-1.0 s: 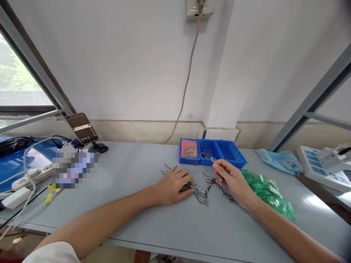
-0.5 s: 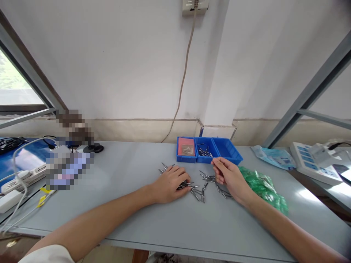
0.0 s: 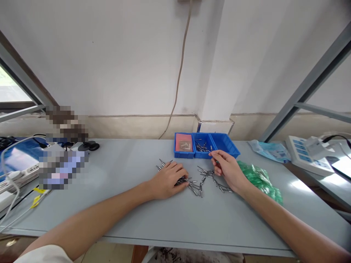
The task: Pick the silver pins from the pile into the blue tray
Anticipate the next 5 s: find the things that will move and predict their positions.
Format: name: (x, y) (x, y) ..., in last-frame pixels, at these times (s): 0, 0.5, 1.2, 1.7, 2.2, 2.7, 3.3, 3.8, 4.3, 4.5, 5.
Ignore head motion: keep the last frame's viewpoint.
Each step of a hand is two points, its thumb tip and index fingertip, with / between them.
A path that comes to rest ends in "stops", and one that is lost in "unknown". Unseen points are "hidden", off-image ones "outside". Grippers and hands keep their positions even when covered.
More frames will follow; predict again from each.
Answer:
silver pin: hidden (199, 167) (201, 165) (204, 160) (203, 159) (203, 162) (203, 160) (203, 160) (203, 161) (203, 161) (206, 156)
right hand: (210, 151)/(211, 156) (200, 168)/(202, 167) (203, 163)/(204, 166) (205, 159)/(206, 164) (206, 160)/(203, 161) (204, 162)/(202, 164) (204, 162)/(204, 164) (204, 161)/(203, 164) (204, 161)/(203, 164) (205, 161)/(202, 163) (209, 157)/(206, 160)

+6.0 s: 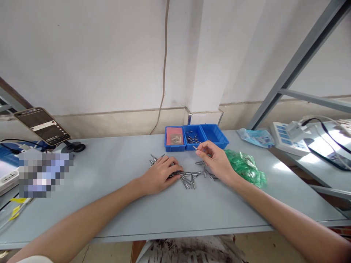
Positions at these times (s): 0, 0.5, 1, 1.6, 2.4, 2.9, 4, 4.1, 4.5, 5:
silver pin: (195, 148) (196, 147) (193, 149) (199, 148) (196, 160) hidden hidden hidden hidden hidden
left hand: (180, 176)/(183, 172) (180, 175)/(183, 172) (180, 176)/(184, 172) (180, 175)/(183, 172) (180, 175)/(183, 172) (180, 175)/(183, 172) (182, 179)/(187, 173) (184, 185)/(186, 173) stops
right hand: (197, 150)/(198, 151) (199, 148)/(196, 154) (195, 152)/(196, 152) (200, 144)/(202, 151) (200, 160)/(202, 163) (201, 155)/(203, 157) (199, 161)/(202, 165) (195, 164)/(200, 165) (195, 179)/(198, 166) (192, 174)/(196, 170)

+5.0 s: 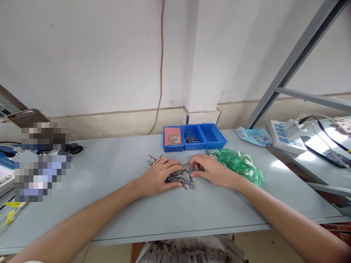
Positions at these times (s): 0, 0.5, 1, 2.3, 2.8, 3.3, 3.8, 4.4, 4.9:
silver pin: hidden hidden hidden hidden (187, 165) (193, 158) (196, 150) (197, 144) (198, 143)
right hand: (191, 174)/(194, 170) (190, 170)/(192, 168) (189, 170)/(186, 164) (190, 168)/(191, 169) (190, 164)/(191, 165) (194, 157)/(195, 159) (200, 150)/(190, 147) (197, 148)/(198, 150) (201, 145)/(198, 148)

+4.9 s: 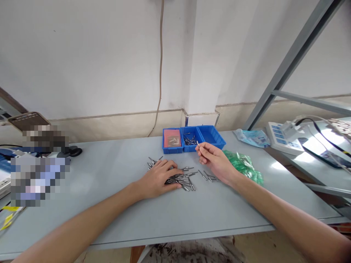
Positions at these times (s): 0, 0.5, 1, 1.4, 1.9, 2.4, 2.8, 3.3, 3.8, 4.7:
silver pin: (197, 145) (195, 148) (192, 150) (196, 146) (196, 145) (192, 151) (192, 151) (198, 142) hidden hidden
right hand: (200, 147)/(197, 150) (196, 151)/(199, 152) (195, 153)/(197, 154) (198, 148)/(197, 152) (198, 149)/(196, 151) (197, 153)/(196, 153) (195, 153)/(197, 154) (201, 142)/(201, 150) (189, 163)/(188, 160) (193, 160)/(194, 165)

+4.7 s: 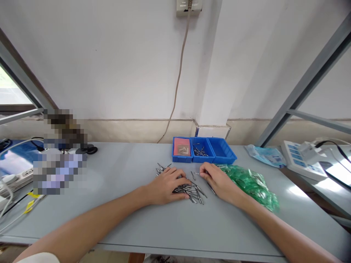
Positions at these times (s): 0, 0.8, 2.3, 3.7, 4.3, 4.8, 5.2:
silver pin: hidden (194, 180) (203, 162) (205, 158) (203, 161) (203, 161) (205, 158)
right hand: (202, 172)/(203, 177) (197, 179)/(196, 182) (203, 164)/(203, 167) (207, 160)/(204, 164) (205, 164)/(207, 165) (205, 164)/(207, 166) (208, 160)/(205, 165)

